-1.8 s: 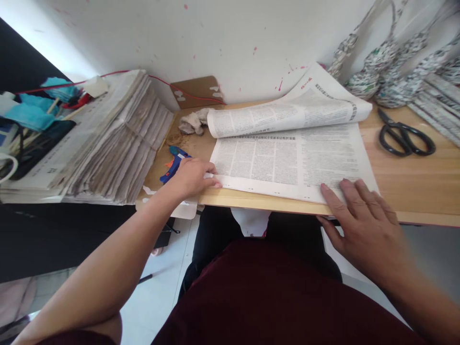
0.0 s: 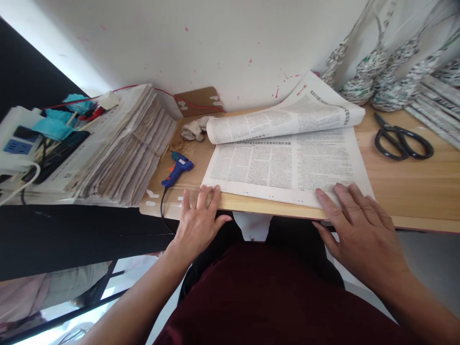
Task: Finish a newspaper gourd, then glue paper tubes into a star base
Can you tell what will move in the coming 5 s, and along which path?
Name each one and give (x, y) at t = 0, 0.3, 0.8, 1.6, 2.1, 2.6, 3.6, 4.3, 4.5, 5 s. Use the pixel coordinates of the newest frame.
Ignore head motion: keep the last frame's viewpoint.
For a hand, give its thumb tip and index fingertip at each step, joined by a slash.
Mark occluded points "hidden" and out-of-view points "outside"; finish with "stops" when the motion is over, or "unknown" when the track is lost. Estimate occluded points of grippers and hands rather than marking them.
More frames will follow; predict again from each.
left hand: (229, 215)/(221, 187) (240, 231)/(237, 191) (234, 219)/(228, 186) (236, 222)/(229, 184) (246, 216)/(238, 184) (256, 225)/(261, 186) (271, 230)/(295, 197) (273, 229)/(280, 189) (274, 229)/(276, 186) (272, 230)/(290, 193)
right hand: (315, 219)/(320, 193) (315, 219)/(319, 193) (318, 219)/(319, 192) (318, 219)/(319, 192) (323, 222)/(326, 194) (327, 227)/(337, 195) (367, 207)/(366, 192) (283, 195)/(301, 203) (282, 197)/(298, 202) (306, 203)/(322, 206)

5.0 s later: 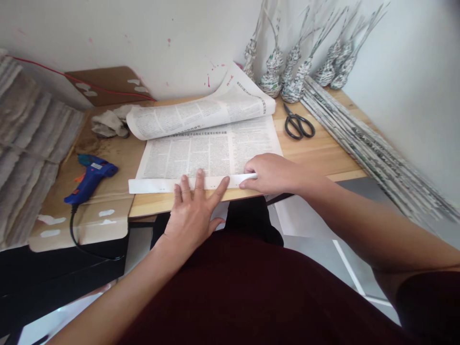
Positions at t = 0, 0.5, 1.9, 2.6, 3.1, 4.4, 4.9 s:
left hand: (220, 216)/(228, 179) (217, 214)/(229, 180) (215, 211)/(231, 181) (210, 205)/(223, 179) (215, 209)/(228, 180) unknown
right hand: (242, 185)/(254, 184) (272, 181)/(285, 183) (286, 174)/(291, 181) (204, 222)/(205, 181) (224, 219)/(245, 171) (272, 195)/(273, 171) (271, 196)/(274, 172)

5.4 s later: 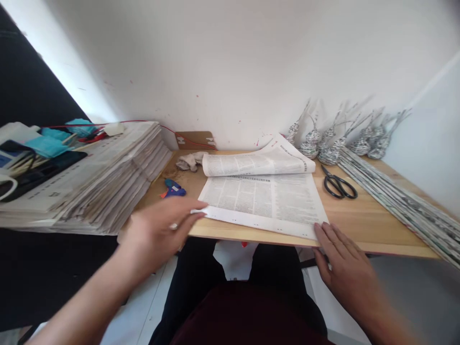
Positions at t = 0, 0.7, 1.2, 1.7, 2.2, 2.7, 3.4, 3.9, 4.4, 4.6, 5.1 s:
newspaper sheet: (262, 187) (265, 184) (264, 184) (263, 186) (244, 181) (239, 184) (234, 186) (237, 192) stops
black scissors: (336, 183) (336, 183) (336, 183) (336, 183) (336, 183) (336, 183) (336, 183) (340, 193) (315, 240) (299, 270) (286, 261)
white paper strip: (256, 221) (262, 223) (261, 218) (256, 224) (231, 212) (221, 219) (195, 221) (198, 225) (199, 226) (200, 226) (204, 226)
left hand: (199, 221)/(206, 208) (200, 220)/(215, 211) (197, 206)/(209, 199) (204, 190)/(214, 187) (170, 183)/(180, 179) (229, 250)/(237, 238) (245, 249)/(241, 241) (248, 254)/(248, 249) (256, 263)/(252, 260) (254, 264)/(252, 259) (223, 242)/(221, 233)

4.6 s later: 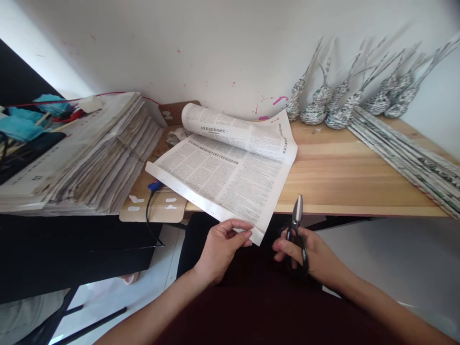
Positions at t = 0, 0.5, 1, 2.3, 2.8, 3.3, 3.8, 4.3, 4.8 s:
black scissors: (297, 235) (285, 227) (281, 229) (285, 258) (286, 257) (286, 256) (281, 253) (281, 254) (275, 248)
left hand: (253, 231)/(250, 227) (220, 214)/(219, 206) (237, 225)/(230, 211) (242, 230)/(233, 212) (242, 229)/(232, 211) (242, 229)/(232, 211) (243, 231)/(234, 211) (243, 231)/(234, 211) (236, 228)/(228, 209)
right hand: (276, 241)/(284, 245) (261, 234)/(273, 236) (258, 237)/(271, 238) (272, 266)/(298, 268) (274, 267)/(298, 269) (275, 269)/(296, 267) (265, 261)/(285, 263) (267, 263)/(289, 262) (260, 259)/(274, 262)

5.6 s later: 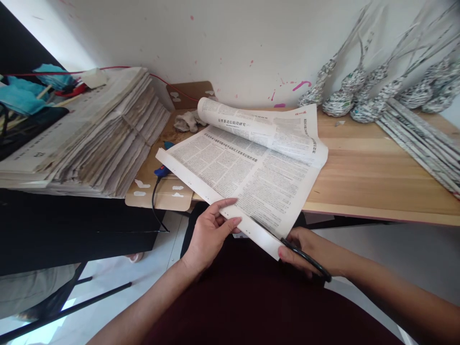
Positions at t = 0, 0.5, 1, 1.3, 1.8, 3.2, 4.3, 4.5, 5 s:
newspaper sheet: (252, 163) (255, 164) (255, 164) (258, 165) (258, 165) (259, 166) (261, 168) stops
black scissors: (289, 246) (285, 242) (287, 243) (279, 236) hidden (274, 235) (273, 235) (267, 230) (268, 231)
white paper strip: (213, 196) (214, 198) (216, 199) (222, 207) (223, 208) (228, 212) (234, 220) (240, 225) (241, 226)
left hand: (242, 218)/(235, 201) (244, 221)/(238, 202) (238, 215)/(232, 200) (243, 221)/(238, 203) (243, 222)/(237, 203) (236, 217)/(232, 199) (227, 213)/(222, 196) (229, 218)/(224, 198) (230, 219)/(225, 199)
right hand: (273, 258)/(282, 256) (269, 251)/(264, 238) (272, 252)/(272, 246) (261, 237)/(256, 224) unknown

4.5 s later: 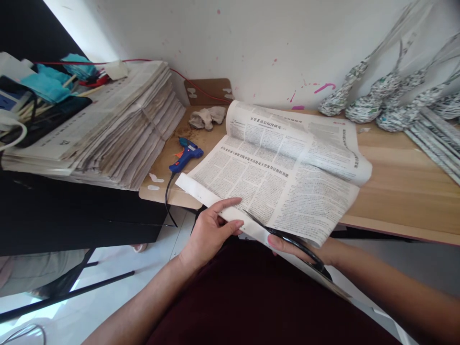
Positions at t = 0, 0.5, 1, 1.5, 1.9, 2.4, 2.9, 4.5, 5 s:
black scissors: (283, 237) (284, 238) (282, 238) (280, 238) (281, 237) (272, 234) (272, 234) hidden hidden
white paper strip: (254, 229) (255, 230) (261, 237) (259, 236) (261, 238) (259, 241) (260, 243) (263, 253) (261, 254)
left hand: (244, 221)/(238, 200) (245, 222)/(239, 200) (240, 218)/(236, 199) (239, 220)/(235, 200) (233, 214)/(228, 197) (234, 218)/(230, 199) (235, 219)/(230, 199) (223, 221)/(219, 199) (222, 222)/(217, 200)
right hand: (270, 243)/(267, 249) (270, 250)/(254, 223) (269, 244)/(252, 216) (264, 248)/(246, 219) (267, 247)/(249, 221) (257, 240)/(242, 214) (257, 242)/(241, 211) unknown

